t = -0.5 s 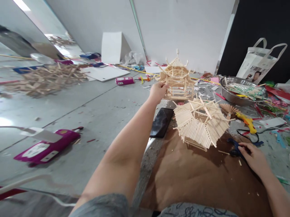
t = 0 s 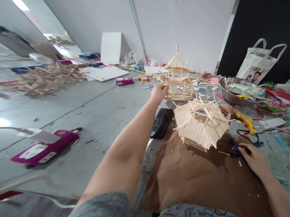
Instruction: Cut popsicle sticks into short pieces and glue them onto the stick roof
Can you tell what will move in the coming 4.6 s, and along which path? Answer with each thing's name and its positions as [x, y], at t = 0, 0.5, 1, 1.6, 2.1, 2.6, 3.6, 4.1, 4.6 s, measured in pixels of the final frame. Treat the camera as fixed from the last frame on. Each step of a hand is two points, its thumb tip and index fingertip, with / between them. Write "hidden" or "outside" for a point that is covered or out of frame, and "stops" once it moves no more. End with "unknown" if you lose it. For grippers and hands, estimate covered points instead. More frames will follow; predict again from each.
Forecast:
tall stick pagoda with spire: [177, 79] [177, 81] [178, 83] [178, 83] [178, 83] [178, 83] [178, 83] [178, 83] [173, 85]

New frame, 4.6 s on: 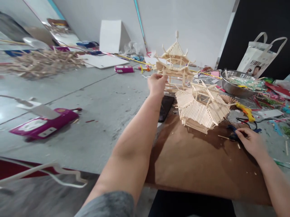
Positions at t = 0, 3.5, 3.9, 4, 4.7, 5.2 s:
tall stick pagoda with spire: [174, 66] [162, 70] stops
left hand: [166, 77]/[165, 79] [157, 71]/[158, 71] [157, 73]/[155, 72] stops

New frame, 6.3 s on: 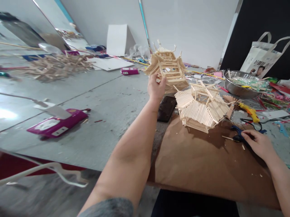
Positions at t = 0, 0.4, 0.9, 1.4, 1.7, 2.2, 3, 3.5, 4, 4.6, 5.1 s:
tall stick pagoda with spire: [167, 70] [167, 71] [168, 71] [167, 71] [168, 72] [168, 72] [168, 72] [171, 65] [175, 69] [178, 70] [178, 70]
left hand: [165, 77]/[161, 75] [163, 76]/[157, 73] [159, 75]/[155, 73] [159, 75]/[156, 73] [160, 75]/[156, 73] [161, 75]/[156, 72] [161, 75]/[156, 72] [171, 87]/[167, 80] [174, 93]/[173, 88] [159, 81]/[161, 84] [158, 93]/[161, 91]
right hand: [243, 135]/[241, 135] [243, 135]/[241, 135] [242, 135]/[241, 135] [242, 135]/[241, 135] [242, 135]/[241, 135] [242, 135]/[241, 135] [242, 135]/[241, 135] [243, 135]/[241, 135] [243, 135]/[241, 135] [238, 134]/[238, 131] [231, 137]/[231, 137]

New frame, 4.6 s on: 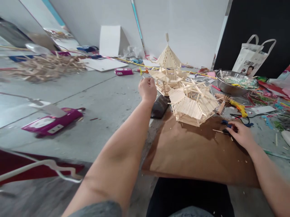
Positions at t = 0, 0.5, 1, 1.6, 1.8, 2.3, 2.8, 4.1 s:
short wooden stick: [217, 131] [217, 131] [215, 125] [215, 124] [214, 125] [213, 128] [210, 125] [215, 125]
left hand: [152, 81]/[155, 83] [151, 92]/[154, 90] [167, 98]/[168, 94] [215, 120]/[211, 122] [212, 126]/[210, 127] [217, 131]/[218, 129] [213, 127]/[212, 128] [216, 129]/[215, 133]
right hand: [228, 128]/[227, 125] [222, 131]/[221, 131] [218, 126]/[216, 129] [217, 125]/[216, 126] [217, 125]/[215, 126] [218, 127]/[218, 131] [214, 128]/[214, 130] [215, 125]/[216, 126]

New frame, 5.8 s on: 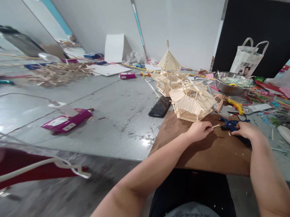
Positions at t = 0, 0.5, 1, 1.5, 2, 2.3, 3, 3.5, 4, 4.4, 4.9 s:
open-topped hexagonal stick roof: [192, 101] [192, 101] [192, 101] [192, 101] [201, 101] [203, 99] [204, 99] [204, 96] stops
blue cutter: [232, 126] [234, 118] [251, 109] [251, 111] [251, 109] [252, 109] [252, 110] [248, 111] [227, 117] [232, 116] [220, 121]
short wooden stick: [215, 127] [216, 125] [202, 127] hidden hidden hidden hidden [197, 117] [204, 121] [206, 122] [209, 125]
left hand: [212, 129]/[212, 131] [213, 128]/[213, 130] [207, 122]/[195, 130] [162, 104]/[168, 102] [182, 103]/[184, 104] [184, 101]/[187, 101] [203, 122]/[205, 121] [203, 118]/[204, 120] [211, 119]/[207, 127] [211, 122]/[210, 128] [212, 127]/[210, 129]
right hand: [232, 133]/[237, 132] [235, 124]/[238, 125] [240, 112]/[245, 112] [244, 113]/[244, 108] [245, 114]/[246, 110] [246, 114]/[247, 109] [246, 115]/[247, 111] [240, 120]/[241, 113] [223, 129]/[220, 119] [219, 121]/[220, 119] [214, 126]/[214, 121]

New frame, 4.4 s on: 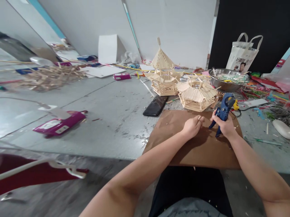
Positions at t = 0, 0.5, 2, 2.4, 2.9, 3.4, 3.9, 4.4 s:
blue cutter: [223, 112] [212, 117] [214, 112] [209, 116] [208, 118] [208, 118] [209, 117] [211, 116]
short wooden stick: [199, 119] [203, 122] [203, 110] [204, 110] [204, 112] stops
left hand: [205, 119]/[204, 125] [206, 124]/[205, 125] [202, 115]/[202, 117] [202, 115]/[203, 117] [203, 118]/[199, 123] [204, 118]/[199, 124] [204, 118]/[200, 124] [204, 117]/[204, 121]
right hand: [212, 117]/[213, 115] [208, 122]/[207, 117] [215, 118]/[214, 106] [213, 123]/[209, 110] [213, 125]/[210, 118] [213, 125]/[210, 120] [213, 124]/[209, 118] [214, 123]/[211, 115]

